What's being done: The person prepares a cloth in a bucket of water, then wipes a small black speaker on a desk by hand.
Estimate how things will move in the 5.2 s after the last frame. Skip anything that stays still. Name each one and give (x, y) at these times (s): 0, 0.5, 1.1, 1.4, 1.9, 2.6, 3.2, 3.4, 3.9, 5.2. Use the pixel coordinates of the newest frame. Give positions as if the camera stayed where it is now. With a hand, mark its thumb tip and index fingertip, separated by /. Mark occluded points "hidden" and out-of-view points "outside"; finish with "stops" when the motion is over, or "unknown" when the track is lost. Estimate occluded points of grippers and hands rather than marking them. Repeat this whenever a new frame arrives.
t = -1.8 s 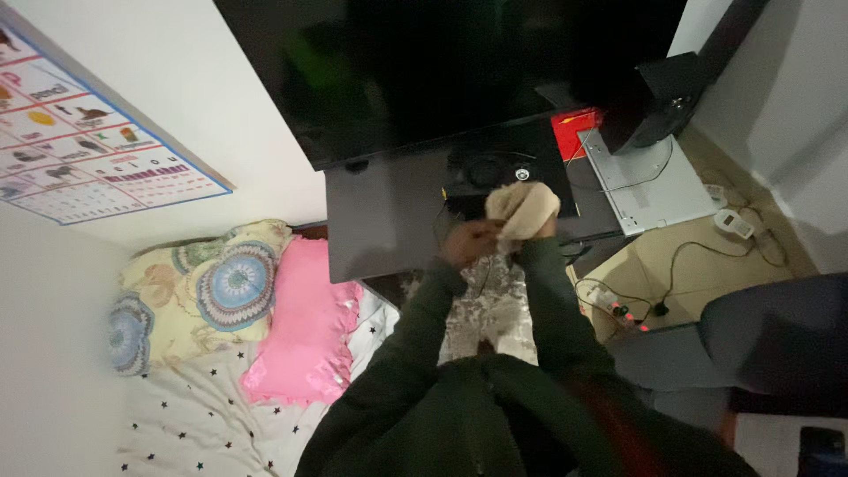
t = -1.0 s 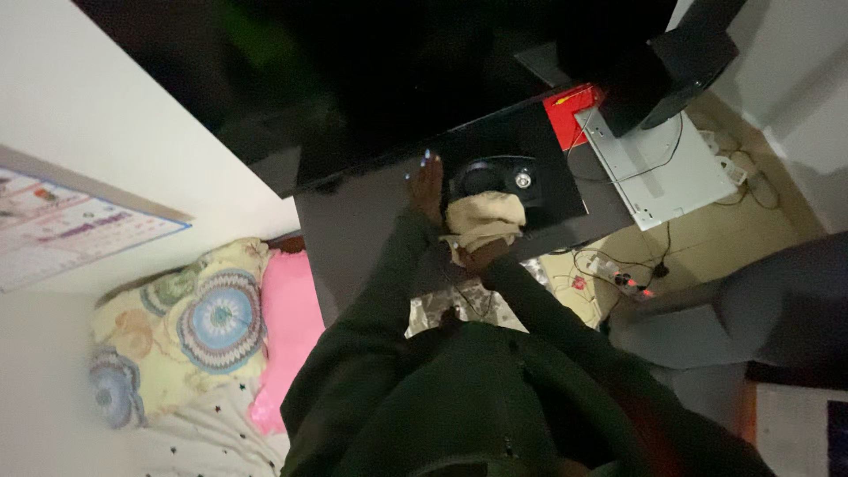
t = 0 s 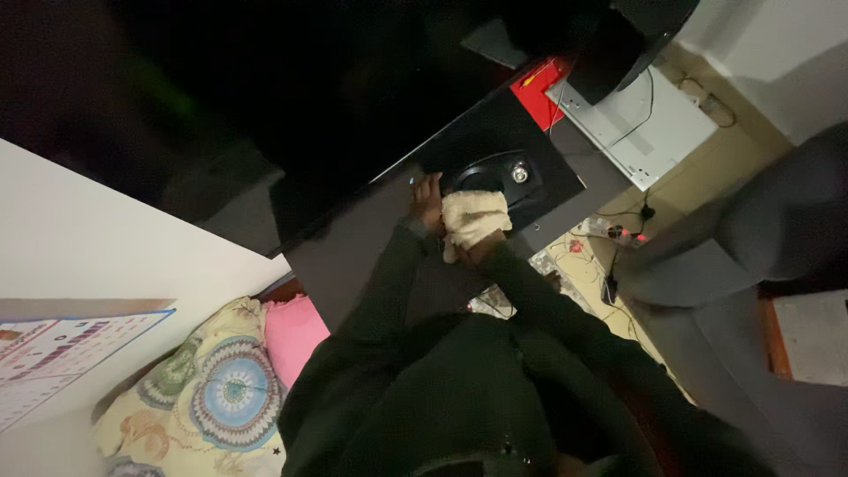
beige cloth: (474, 217) (539, 216) (549, 213) (544, 177) (556, 195) (534, 164) (514, 157) (530, 162) (517, 163) (557, 177)
left hand: (462, 202)/(440, 164) (451, 197)/(441, 164) (473, 230)/(453, 163) (476, 227)/(456, 167) (475, 226)/(455, 164) (471, 230)/(453, 170) (478, 228)/(457, 168) (473, 219)/(458, 164) (473, 228)/(456, 168) (478, 231)/(462, 168)
right hand: (454, 234)/(454, 223) (524, 218)/(524, 207) (533, 215)/(534, 205) (524, 189)/(525, 180) (542, 211)/(539, 208) (514, 182)/(520, 184) (501, 175)/(506, 174) (518, 173)/(525, 174) (496, 178)/(499, 177) (538, 183)/(538, 167)

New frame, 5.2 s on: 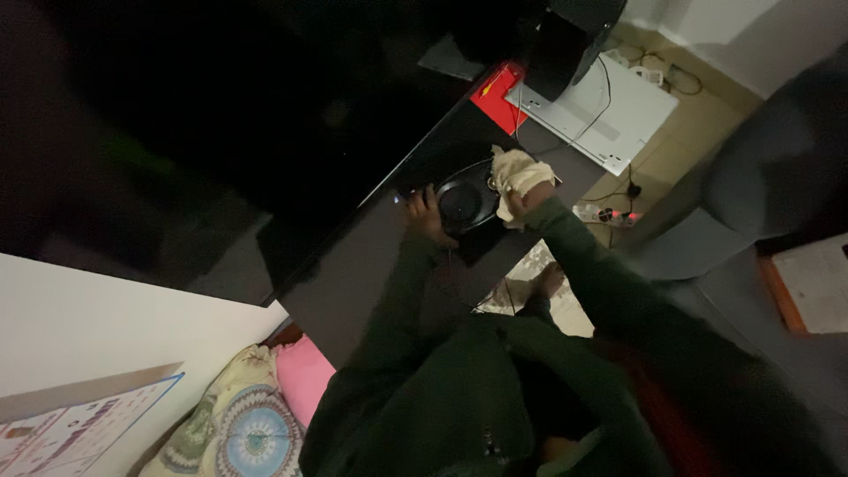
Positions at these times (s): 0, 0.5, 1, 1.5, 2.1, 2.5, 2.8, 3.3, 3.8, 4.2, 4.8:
beige cloth: (519, 178) (507, 173) (512, 177) (528, 162) (511, 156) (512, 158) (520, 166) (520, 183) (510, 175) (515, 177) (525, 193)
right hand: (503, 186)/(500, 171) (494, 191)/(486, 172) (498, 191)/(496, 163) (515, 175)/(515, 147) (505, 174)/(500, 145) (507, 178)/(500, 147) (505, 190)/(502, 156) (515, 215)/(512, 183) (494, 185)/(500, 165) (501, 199)/(508, 176) (499, 225)/(506, 226)

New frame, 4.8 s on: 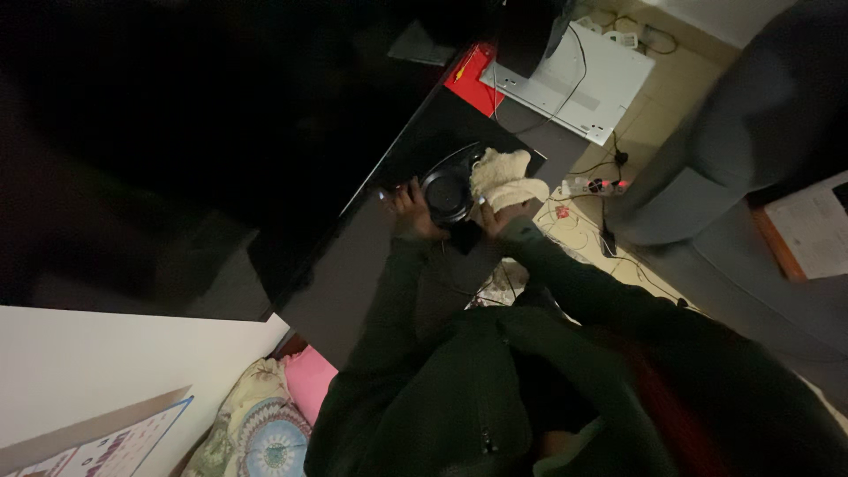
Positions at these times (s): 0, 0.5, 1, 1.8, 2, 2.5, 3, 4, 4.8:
beige cloth: (505, 179) (487, 162) (499, 172) (468, 161) (462, 170) (490, 177) (488, 199) (495, 177) (473, 170)
right hand: (483, 214)/(491, 214) (476, 178)/(493, 187) (490, 195)/(491, 182) (449, 185)/(462, 182) (445, 203)/(468, 205) (483, 186)/(497, 194) (467, 217)/(478, 217) (483, 174)/(493, 162) (455, 170)/(469, 163)

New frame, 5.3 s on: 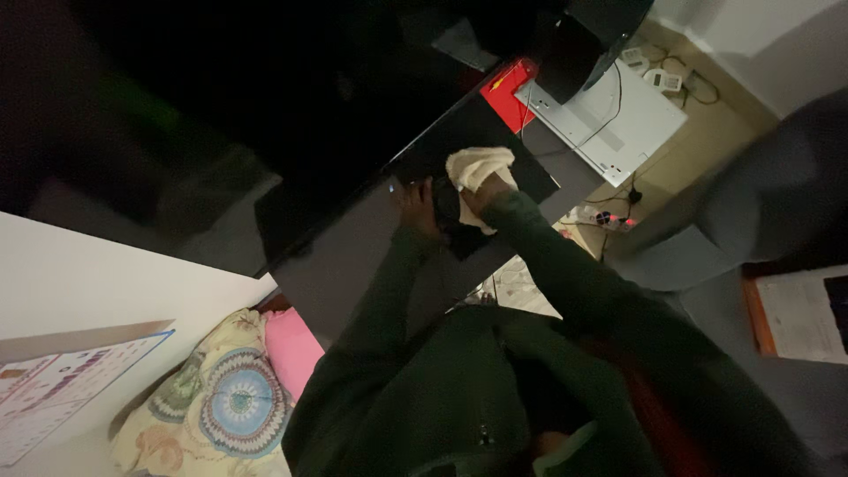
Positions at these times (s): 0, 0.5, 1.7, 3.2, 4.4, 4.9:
beige cloth: (480, 174) (516, 193) (472, 191) (455, 198) (385, 249) (419, 236)
left hand: (452, 233)/(427, 177) (452, 240)/(430, 181) (455, 214)/(425, 177) (443, 225)/(411, 180) (358, 226)/(377, 223) (435, 219)/(406, 211)
right hand: (459, 187)/(472, 174) (500, 196)/(512, 194) (449, 207)/(457, 193) (439, 224)/(438, 214) (453, 202)/(444, 178) (492, 186)/(501, 157)

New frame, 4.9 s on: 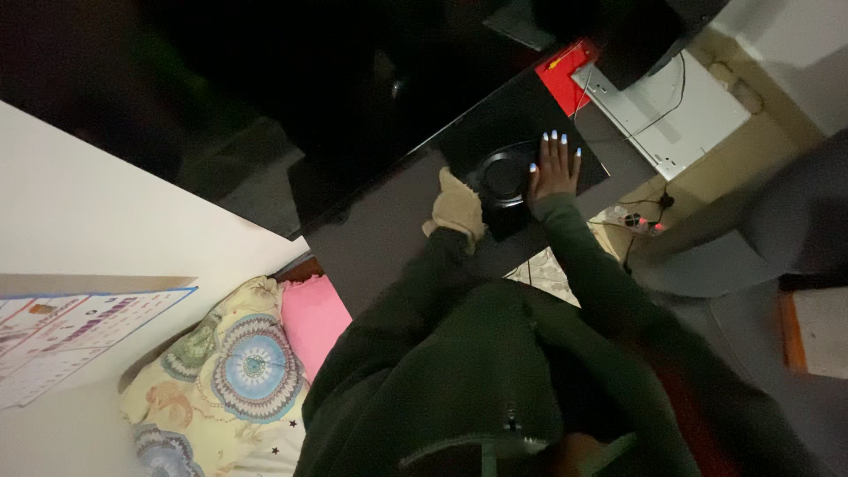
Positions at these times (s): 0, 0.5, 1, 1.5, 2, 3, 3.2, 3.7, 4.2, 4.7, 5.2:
beige cloth: (456, 209) (453, 206) (452, 218) (463, 199) (460, 200) (457, 192) (455, 197) (467, 205) (453, 194) (455, 200) (453, 205)
left hand: (476, 192)/(445, 183) (481, 209)/(469, 177) (474, 187)/(452, 185) (466, 168)/(467, 175) (461, 155)/(463, 161) (474, 159)/(472, 160) (468, 176)/(467, 180) (481, 187)/(474, 191) (464, 158)/(457, 160) (456, 168)/(457, 184) (476, 174)/(469, 182)

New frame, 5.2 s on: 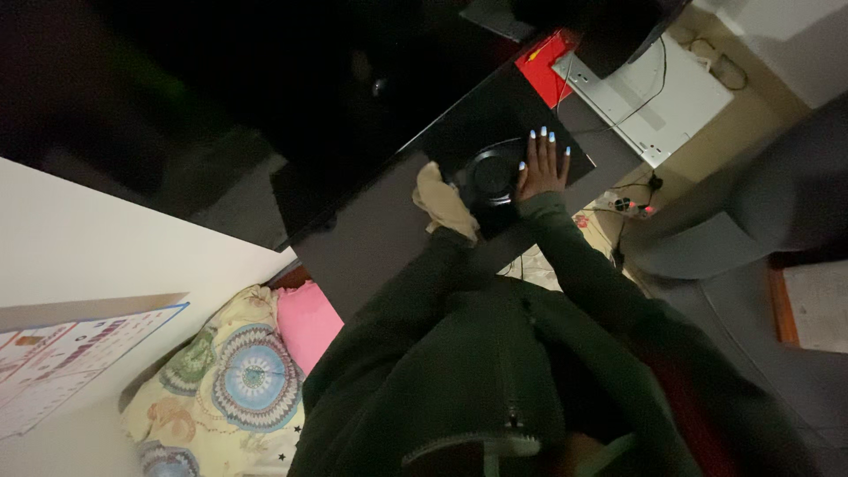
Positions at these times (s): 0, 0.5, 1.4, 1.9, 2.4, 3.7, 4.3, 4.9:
beige cloth: (443, 204) (453, 226) (611, 204) (527, 196) (542, 191) (608, 170) (569, 208) (533, 213)
small black speaker: (502, 175) (503, 179) (514, 172) (511, 167) (516, 168) (515, 161) (511, 149) (519, 133)
left hand: (463, 171)/(457, 180) (485, 192)/(477, 188) (477, 214)/(468, 176) (472, 210)/(462, 146) (475, 214)/(466, 145) (492, 181)/(460, 144) (473, 170)/(442, 164) (497, 178)/(501, 176)
right hand: (522, 168)/(535, 136) (532, 160)/(551, 128) (621, 181)/(633, 161) (532, 197)/(518, 197) (530, 229)/(539, 207) (609, 184)/(616, 170) (597, 200)/(602, 198) (569, 199)/(565, 201)

